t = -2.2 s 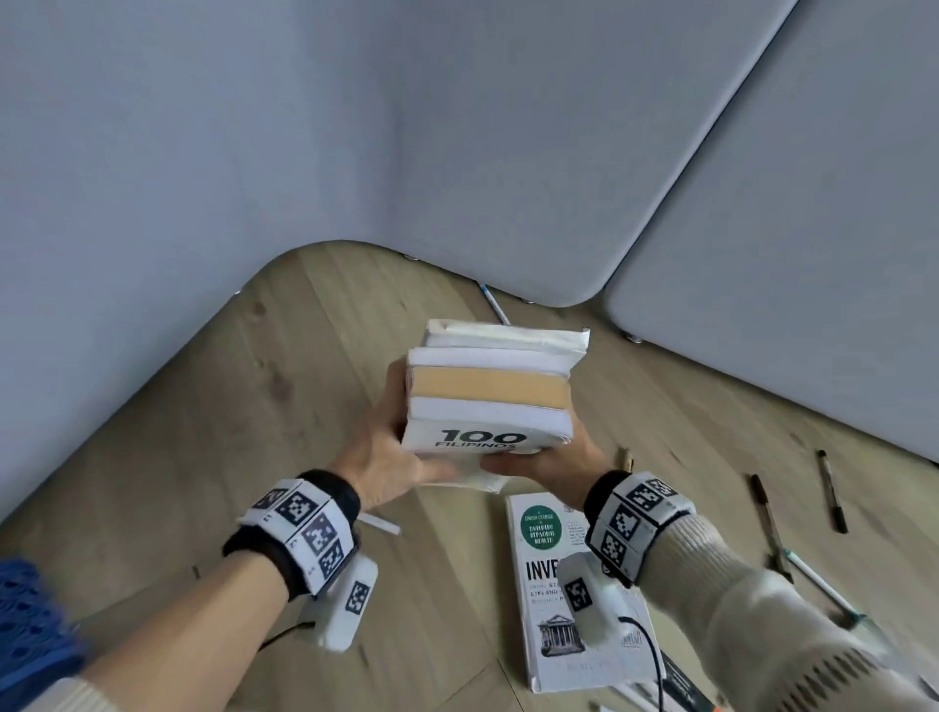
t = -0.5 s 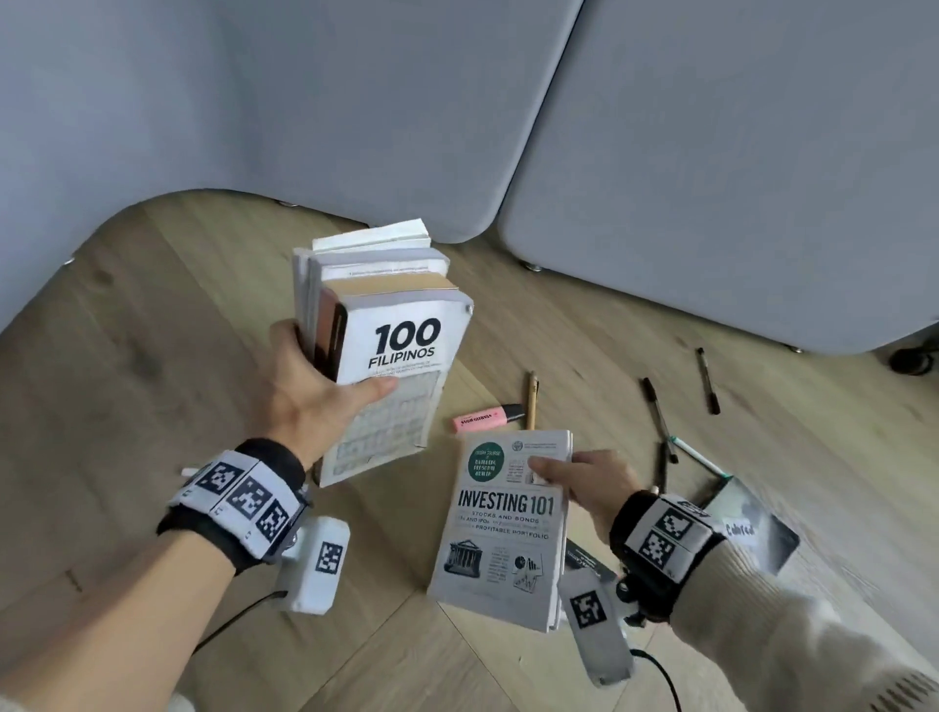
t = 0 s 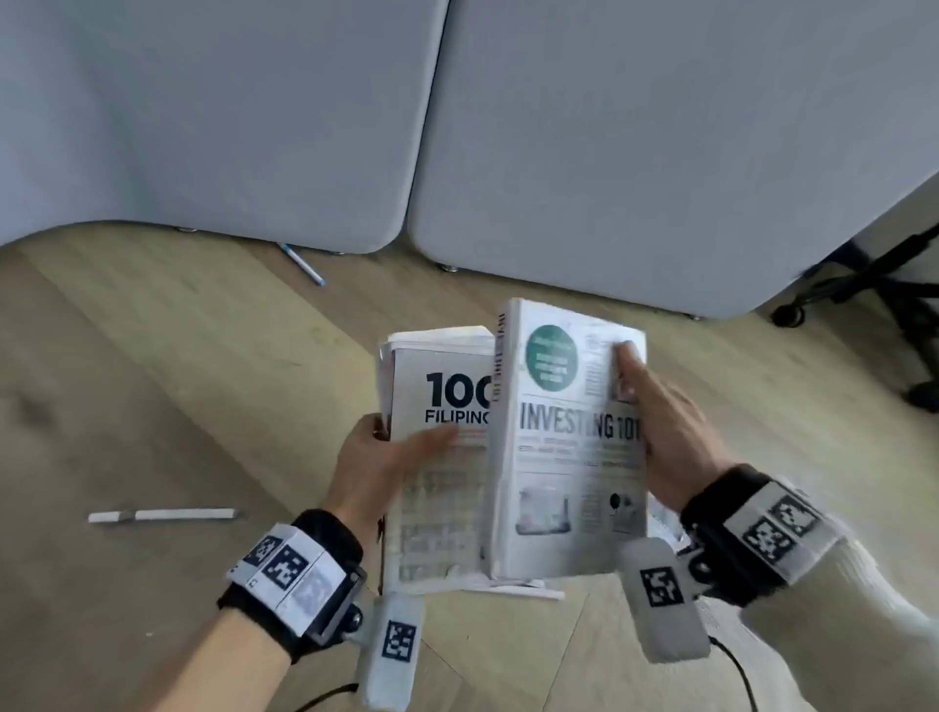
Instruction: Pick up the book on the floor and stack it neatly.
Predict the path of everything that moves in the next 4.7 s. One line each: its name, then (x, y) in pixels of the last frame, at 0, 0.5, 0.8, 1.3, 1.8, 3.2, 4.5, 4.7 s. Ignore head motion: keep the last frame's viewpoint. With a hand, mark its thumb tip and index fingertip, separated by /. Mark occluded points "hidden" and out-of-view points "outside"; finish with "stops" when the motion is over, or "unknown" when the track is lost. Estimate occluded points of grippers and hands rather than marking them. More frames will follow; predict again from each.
stack of books with white 100 Filipinos cover: (437, 462) (495, 643) (489, 616) (403, 482) (478, 401) hidden hidden hidden
white Investing 101 book: (569, 440) (515, 524) (497, 504) (472, 379) (480, 246) hidden hidden hidden
dark Wuthering Heights paperback: (649, 464) (649, 464) (652, 497) (741, 398) (579, 232) hidden hidden hidden
left hand: (453, 427)/(432, 420) (504, 490)/(511, 486) (475, 466)/(493, 471) (481, 344)/(482, 356) (555, 99)/(509, 205) unknown
right hand: (620, 356)/(575, 374) (586, 448)/(594, 469) (623, 496)/(661, 541) (754, 401)/(734, 409) (593, 241)/(544, 269) unknown

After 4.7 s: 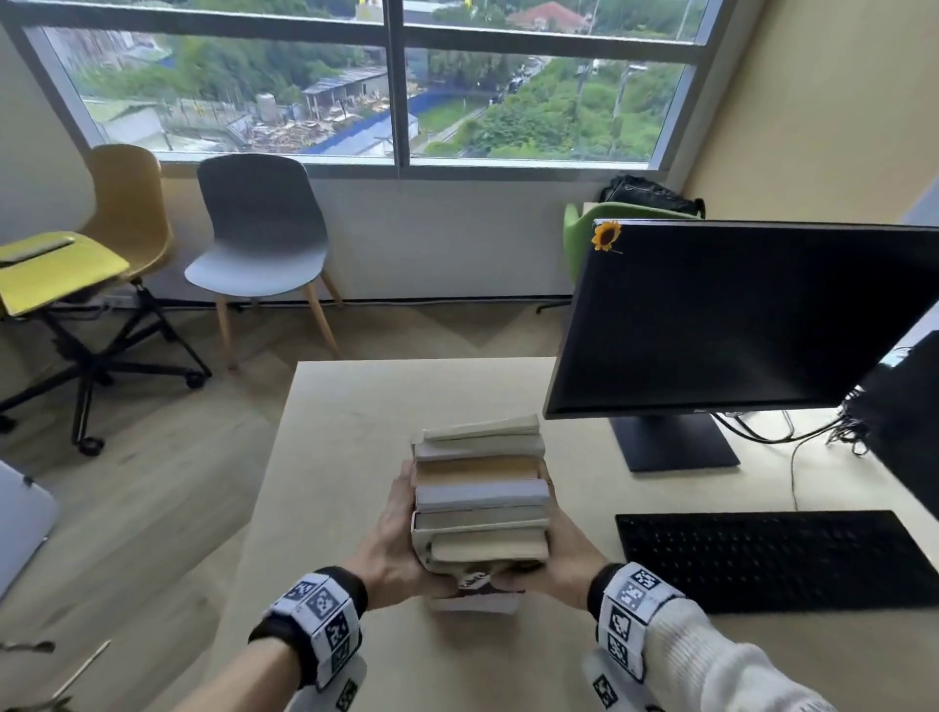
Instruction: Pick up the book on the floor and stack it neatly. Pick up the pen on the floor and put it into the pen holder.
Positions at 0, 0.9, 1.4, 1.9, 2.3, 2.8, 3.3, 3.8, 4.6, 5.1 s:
stack of books with white 100 Filipinos cover: (478, 465) (540, 579) (526, 569) (526, 569) hidden hidden hidden hidden hidden hidden
white Investing 101 book: (480, 520) (494, 505) (484, 515) (484, 515) hidden hidden hidden hidden hidden hidden
dark Wuthering Heights paperback: (486, 553) (536, 489) (529, 491) (529, 491) hidden hidden hidden hidden hidden hidden
left hand: (460, 586)/(430, 451) (521, 482)/(522, 496) (486, 481)/(478, 518) outside outside outside outside outside outside outside
right hand: (493, 585)/(512, 485) (549, 487)/(546, 482) (546, 475)/(563, 440) outside outside outside outside outside outside outside

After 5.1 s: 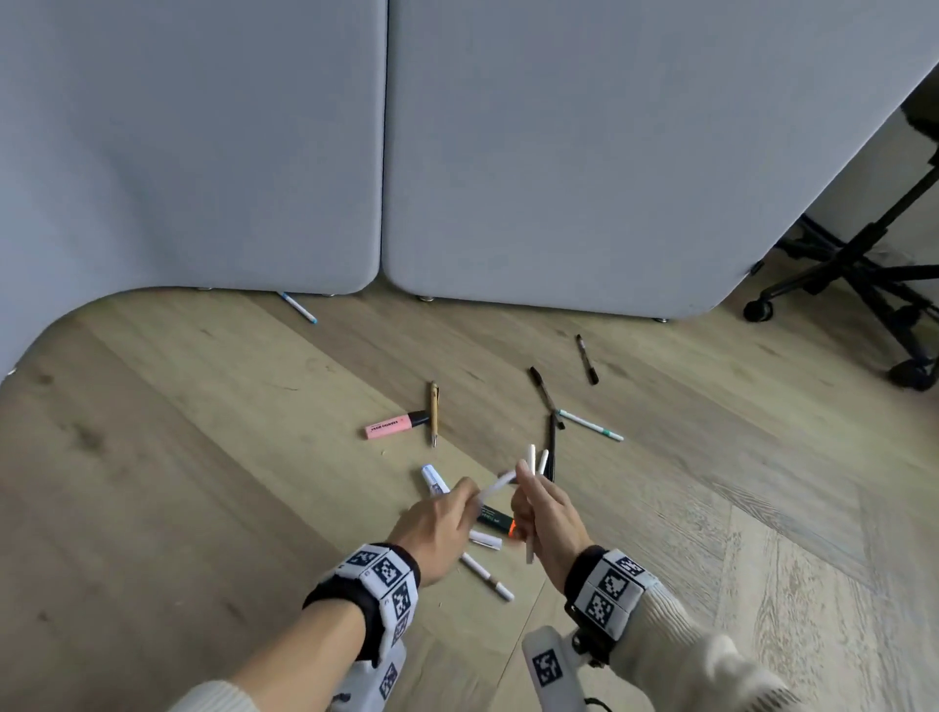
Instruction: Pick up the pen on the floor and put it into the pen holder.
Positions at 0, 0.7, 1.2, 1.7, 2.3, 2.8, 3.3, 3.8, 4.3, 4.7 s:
white pen with grey band: (496, 484) (507, 504) (430, 474) hidden hidden hidden hidden hidden (437, 646) (437, 646)
plain white pen: (531, 499) (541, 524) (540, 489) (478, 516) (503, 546) (488, 542) (523, 523) (534, 513) (475, 423) (378, 497)
white pen with brown band: (487, 575) (487, 575) (487, 575) (487, 575) (469, 553) (484, 535) (500, 516) (521, 498) hidden hidden
yellow pen with white cap: (478, 537) (478, 537) (478, 537) (478, 537) (478, 537) (448, 529) (459, 548) (445, 478) (420, 442) hidden
left hand: (480, 497)/(467, 509) (478, 511)/(484, 533) (428, 494)/(429, 507) (468, 553)/(461, 522) (450, 542)/(443, 544) (437, 514)/(436, 507) (426, 543)/(423, 544) (415, 510)/(416, 518) (394, 468)/(392, 468) (179, 593)/(152, 584)
right hand: (518, 471)/(504, 491) (545, 478)/(522, 488) (512, 487)/(524, 498) (465, 534)/(475, 525) (479, 554)/(489, 568) (470, 542)/(483, 561) (503, 525)/(490, 529) (503, 527)/(500, 523) (452, 391)/(438, 427) (342, 540)/(360, 527)

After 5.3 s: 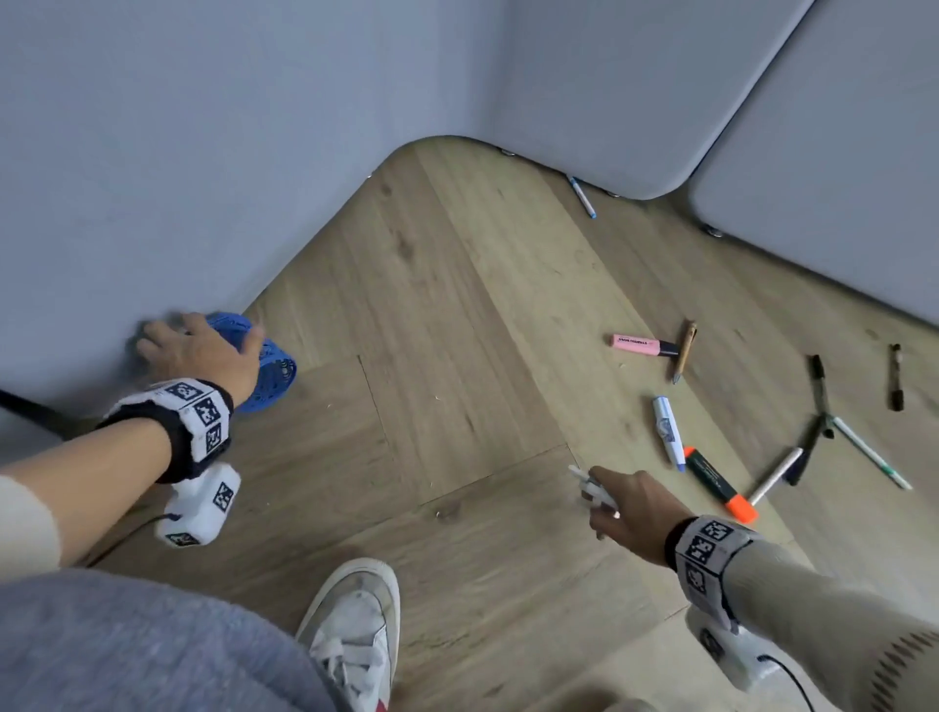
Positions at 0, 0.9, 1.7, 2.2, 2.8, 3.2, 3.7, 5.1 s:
blue mesh pen holder: (252, 367) (507, 287) (835, 305) (744, 337) (831, 383) (824, 373) (829, 387) (877, 380)
plain white pen: (599, 495) (648, 335) (665, 346) (673, 351) hidden hidden hidden hidden
white pen with brown band: hidden (615, 291) (653, 325) (670, 340) hidden hidden hidden hidden
yellow pen with white cap: hidden hidden (764, 400) (668, 376) (709, 403) (737, 422) (740, 437) (772, 430)
white and blue correction pen: (669, 432) (669, 432) (669, 432) (673, 427) (752, 374) (760, 408) (767, 420) (792, 411)
black and orange highlighter: (719, 484) (719, 484) (719, 484) (719, 484) (719, 484) (719, 484) (917, 404) (755, 387)
slim white pen: (775, 476) (775, 476) (775, 476) (775, 476) (775, 476) (775, 476) (775, 476) (912, 386)
solid black pen: (805, 449) (805, 449) (805, 449) (805, 449) (805, 449) (805, 449) hidden (881, 379)
left hand: (265, 339)/(196, 333) (529, 295)/(530, 321) (720, 400)/(742, 337) (646, 405)/(637, 351) (722, 439)/(720, 382) (715, 433)/(711, 375) (713, 444)/(717, 386) (744, 441)/(737, 397)
right hand: (597, 517)/(594, 511) (628, 346)/(629, 340) (724, 364)/(728, 379) (656, 442)/(682, 435) (766, 401)/(763, 395) (746, 472)/(766, 474) (842, 409)/(870, 412) (878, 386)/(866, 394)

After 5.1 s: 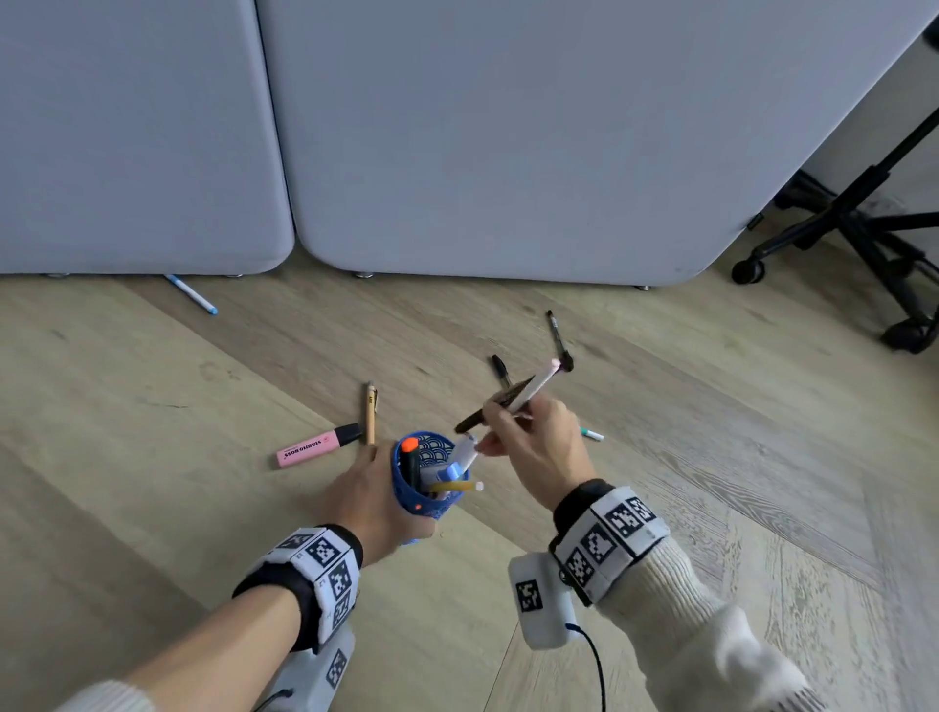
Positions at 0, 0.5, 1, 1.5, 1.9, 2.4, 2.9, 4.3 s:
blue mesh pen holder: (427, 474) (443, 450) (431, 446) (452, 442) (433, 413) (430, 410) (347, 371) (420, 350)
yellow pen with white cap: (455, 486) (460, 463) (466, 461) (480, 456) (463, 422) (459, 414) (389, 384) (467, 361)
white and blue correction pen: (459, 460) (467, 450) (474, 440) (480, 432) (461, 400) (458, 394) (393, 359) (451, 345)
black and orange highlighter: (411, 460) (430, 425) (419, 427) (437, 426) (415, 395) (414, 386) (342, 338) (417, 327)
slim white pen: (521, 396) (433, 453) (451, 461) (456, 442) (438, 415) (437, 406) (376, 364) hidden
solid black pen: (493, 405) (447, 410) (430, 426) (451, 416) (428, 390) (427, 379) (356, 328) (432, 314)
clear ballpoint pen with black cap: (502, 373) (502, 373) (502, 373) (502, 373) (502, 373) (500, 382) (420, 305) (443, 322)
white pen with green band: (590, 433) (590, 433) (590, 433) (566, 424) (551, 418) (527, 424) (484, 372) (448, 360)
left hand: (432, 519)/(413, 465) (443, 495)/(427, 436) (445, 483)/(421, 426) (457, 483)/(436, 427) (444, 457)/(420, 404) (428, 451)/(416, 399) (337, 416)/(346, 359) (419, 388)/(411, 339)
right hand: (497, 410)/(494, 421) (450, 428)/(457, 414) (426, 488)/(440, 436) (515, 396)/(518, 392) (573, 427)/(569, 421) (521, 414)/(518, 405) (468, 353)/(452, 332) (564, 354)/(550, 341)

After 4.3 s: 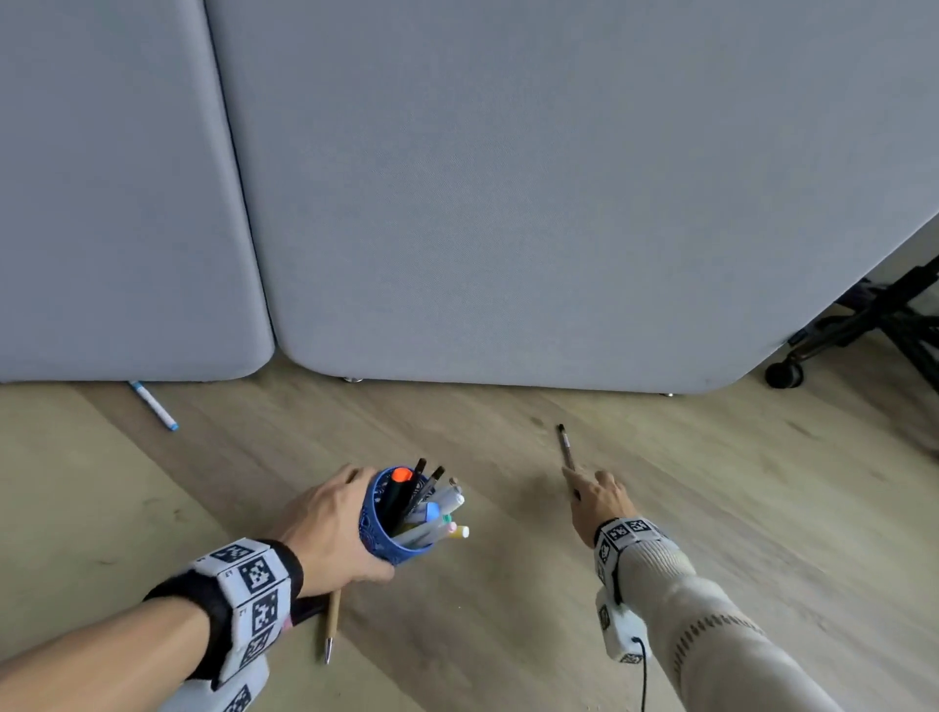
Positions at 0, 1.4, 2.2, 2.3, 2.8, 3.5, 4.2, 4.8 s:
blue mesh pen holder: (399, 515) (155, 550) (59, 591) (60, 609) (98, 598) (41, 515) outside outside
white and blue correction pen: (439, 506) (205, 538) hidden hidden hidden hidden hidden hidden
black and orange highlighter: (396, 492) (163, 518) (114, 535) (106, 538) (141, 556) (52, 481) outside outside
solid black pen: (415, 479) (186, 506) hidden hidden hidden hidden hidden hidden
clear ballpoint pen with black cap: (428, 486) (92, 551) hidden hidden hidden hidden hidden hidden
white pen with green band: (433, 530) (180, 573) (163, 574) (161, 574) (151, 575) (65, 519) outside outside
clear ballpoint pen with black ends: (568, 458) (391, 464) hidden hidden hidden hidden hidden hidden
tan wooden pen: (332, 624) (369, 477) hidden hidden hidden hidden outside outside
pink highlighter with black cap: (301, 612) (301, 612) (301, 612) (301, 612) (301, 612) (149, 488) (43, 497) (52, 453)
white pen with blue ends: (154, 405) (154, 405) (154, 405) (154, 405) (154, 405) (154, 405) (145, 455) outside
left hand: (393, 575)/(390, 495) (123, 626)/(138, 527) (69, 579)/(77, 525) (70, 574)/(85, 519) (86, 666)/(98, 556) (51, 568)/(25, 481) outside outside
right hand: (577, 493)/(562, 470) (347, 488)/(347, 527) (191, 604)/(198, 566) (181, 616)/(176, 574) (208, 643)/(240, 583) (46, 429)/(61, 414) (160, 459)/(167, 452) outside

